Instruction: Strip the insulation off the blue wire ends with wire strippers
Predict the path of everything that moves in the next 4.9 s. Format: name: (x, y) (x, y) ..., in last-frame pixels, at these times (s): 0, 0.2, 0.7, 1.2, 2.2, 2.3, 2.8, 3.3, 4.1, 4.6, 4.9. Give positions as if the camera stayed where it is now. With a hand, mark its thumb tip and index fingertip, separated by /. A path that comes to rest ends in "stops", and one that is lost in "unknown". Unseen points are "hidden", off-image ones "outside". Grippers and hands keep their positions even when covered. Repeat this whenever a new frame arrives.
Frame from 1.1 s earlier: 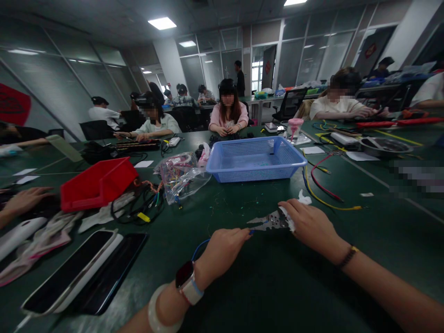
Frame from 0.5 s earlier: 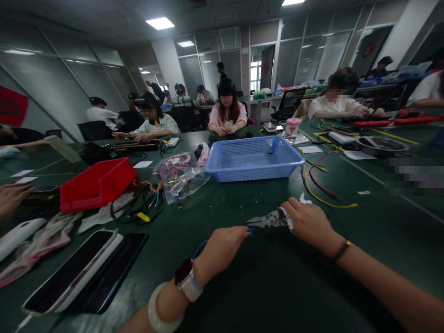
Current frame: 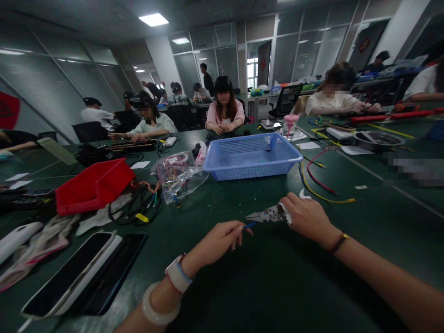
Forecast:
blue wire: (248, 225) (247, 222) (214, 275) (212, 273) (214, 270) (214, 270) (219, 270) (222, 274) (237, 284) (238, 282) (240, 285)
left hand: (243, 227)/(251, 234) (240, 227)/(245, 223) (253, 241)/(264, 250) (252, 239)/(260, 253) (246, 235)/(256, 250) (247, 236)/(257, 251) (250, 244)/(259, 257) (255, 247)/(260, 258) (260, 255)/(266, 262) (257, 249)/(262, 256) (260, 254)/(265, 260)
right hand: (286, 209)/(284, 207) (291, 201)/(287, 197) (289, 208)/(279, 198) (287, 212)/(274, 200) (287, 210)/(280, 204) (287, 210)/(281, 205) (292, 212)/(277, 201) (298, 216)/(274, 196) (297, 217)/(270, 193) (291, 213)/(273, 203) (290, 213)/(273, 201)

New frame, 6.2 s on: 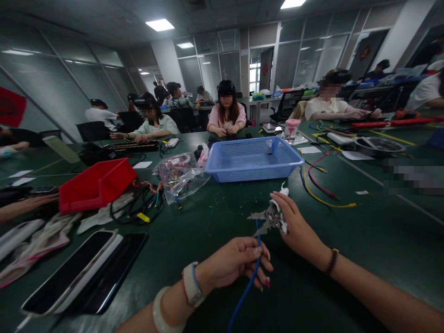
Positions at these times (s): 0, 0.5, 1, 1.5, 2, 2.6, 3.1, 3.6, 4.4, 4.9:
wire strippers with white-wrapped handles: (275, 216) (274, 218) (272, 218) (271, 221) (270, 224) (277, 221) (278, 221) (280, 222) (275, 217) (275, 214)
blue wire: (250, 283) (258, 286) (257, 284) (255, 282) (255, 282) (253, 283) (252, 281) (249, 282) (258, 275) (273, 274)
left hand: (264, 250)/(267, 257) (268, 261)/(273, 270) (270, 260)/(274, 266) (271, 258)/(272, 264) (272, 261)/(272, 267) (268, 265)/(271, 272) (265, 266)/(270, 278) (263, 266)/(268, 278) (271, 252)/(271, 258) (286, 242)/(281, 247)
right hand: (283, 220)/(271, 195) (282, 221)/(269, 197) (285, 223)/(266, 199) (288, 224)/(269, 206) (284, 219)/(273, 211) (288, 215)/(275, 207) (285, 217)/(272, 205) (286, 215)/(277, 209) (293, 218)/(280, 207) (294, 218)/(277, 203)

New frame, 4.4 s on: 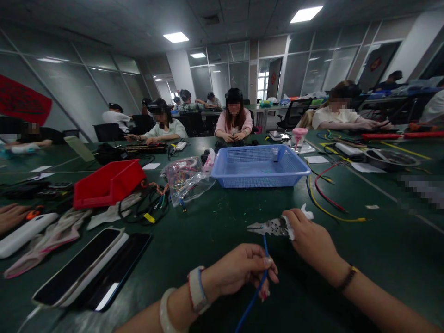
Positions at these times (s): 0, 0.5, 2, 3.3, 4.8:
blue wire: (260, 286) (275, 286) (285, 289) (297, 291) (294, 290)
left hand: (274, 263)/(274, 269) (290, 254)/(285, 258) (285, 250)/(282, 252) (279, 241)/(288, 257) (280, 245)/(288, 255)
right hand: (298, 229)/(284, 217) (299, 229)/(281, 212) (290, 235)/(278, 217) (286, 234)/(278, 226) (290, 231)/(278, 212)

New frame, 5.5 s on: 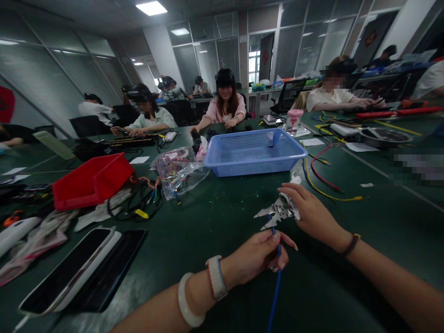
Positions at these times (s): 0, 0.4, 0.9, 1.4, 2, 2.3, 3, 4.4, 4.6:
wire strippers with white-wrapped handles: (284, 208) (284, 211) (288, 208) (296, 203) (296, 200) (289, 210) (282, 210) stops
blue wire: (279, 277) (279, 277) (272, 280) (255, 265) (211, 238) stops
left hand: (282, 231)/(294, 247) (285, 236)/(297, 254) (282, 238)/(300, 254) (280, 231)/(281, 243) (262, 228)/(265, 236) (259, 232)/(263, 236) (259, 233)/(266, 238) (259, 235)/(267, 240) (260, 237)/(268, 242)
right hand: (296, 210)/(278, 191) (300, 214)/(274, 191) (302, 213)/(276, 189) (306, 205)/(285, 183) (306, 204)/(287, 181) (303, 205)/(283, 188) (297, 207)/(278, 189) (298, 208)/(280, 193) (297, 204)/(280, 195)

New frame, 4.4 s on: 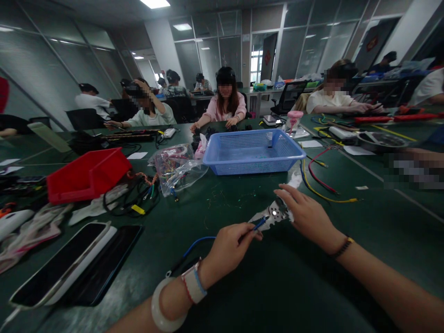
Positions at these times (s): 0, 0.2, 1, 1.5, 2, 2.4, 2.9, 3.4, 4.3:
wire strippers with white-wrapped handles: (278, 213) (280, 212) (281, 210) (280, 212) (273, 211) (269, 211) (270, 212) (274, 212) (277, 213)
blue wire: (208, 238) (209, 237) (253, 231) (256, 236) (257, 232) (254, 229) (256, 230) (258, 236) (259, 239)
left hand: (255, 233)/(262, 238) (256, 235)/(263, 241) (251, 229)/(260, 237) (256, 241)/(269, 246) (264, 240)/(266, 247) (263, 237)/(264, 243) (264, 240)/(266, 246) (265, 244)/(268, 251) (265, 244)/(268, 254)
right hand: (294, 208)/(277, 193) (293, 204)/(277, 195) (294, 201)/(284, 193) (296, 202)/(283, 194) (293, 211)/(275, 194) (288, 210)/(272, 195) (285, 207)/(277, 202) stops

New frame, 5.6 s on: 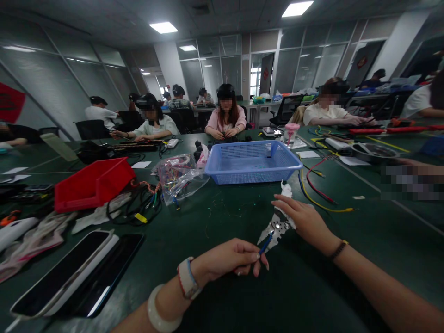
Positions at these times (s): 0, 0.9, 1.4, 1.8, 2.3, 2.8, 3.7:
wire strippers with white-wrapped handles: (279, 225) (281, 225) (278, 222) (271, 219) (276, 222) (278, 223) (276, 219)
blue wire: (262, 249) (260, 250) (258, 246) (242, 260) (257, 241) stops
left hand: (264, 257)/(270, 268) (263, 256)/(270, 268) (261, 253)/(267, 262) (261, 247)/(264, 254) (262, 250)/(266, 258) (263, 250)/(268, 260) (260, 246)/(268, 251)
right hand: (289, 214)/(273, 204) (287, 215)/(278, 209) (287, 217)/(275, 205) (288, 215)/(275, 205) (288, 216)/(281, 214) (288, 221)/(280, 225) (289, 215)/(276, 207)

